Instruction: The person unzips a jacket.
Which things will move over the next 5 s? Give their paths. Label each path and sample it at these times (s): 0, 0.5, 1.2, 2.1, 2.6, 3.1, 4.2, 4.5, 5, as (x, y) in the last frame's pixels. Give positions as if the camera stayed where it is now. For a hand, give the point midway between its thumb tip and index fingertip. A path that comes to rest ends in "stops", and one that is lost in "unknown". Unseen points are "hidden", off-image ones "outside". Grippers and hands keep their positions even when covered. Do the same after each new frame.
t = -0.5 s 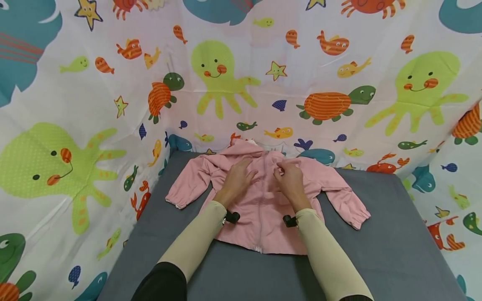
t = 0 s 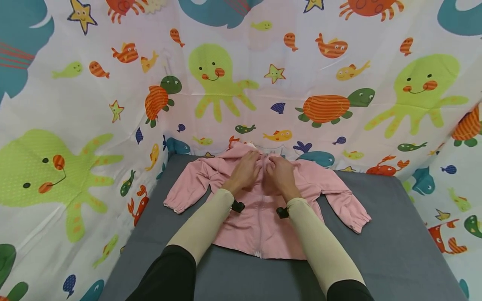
left hand: (262, 159) (263, 155) (263, 159) (259, 149) (256, 131) (246, 103) (241, 121) (243, 129) (246, 143)
right hand: (270, 161) (267, 160) (266, 159) (264, 162) (266, 191) (253, 239) (248, 246) (257, 228) (265, 213)

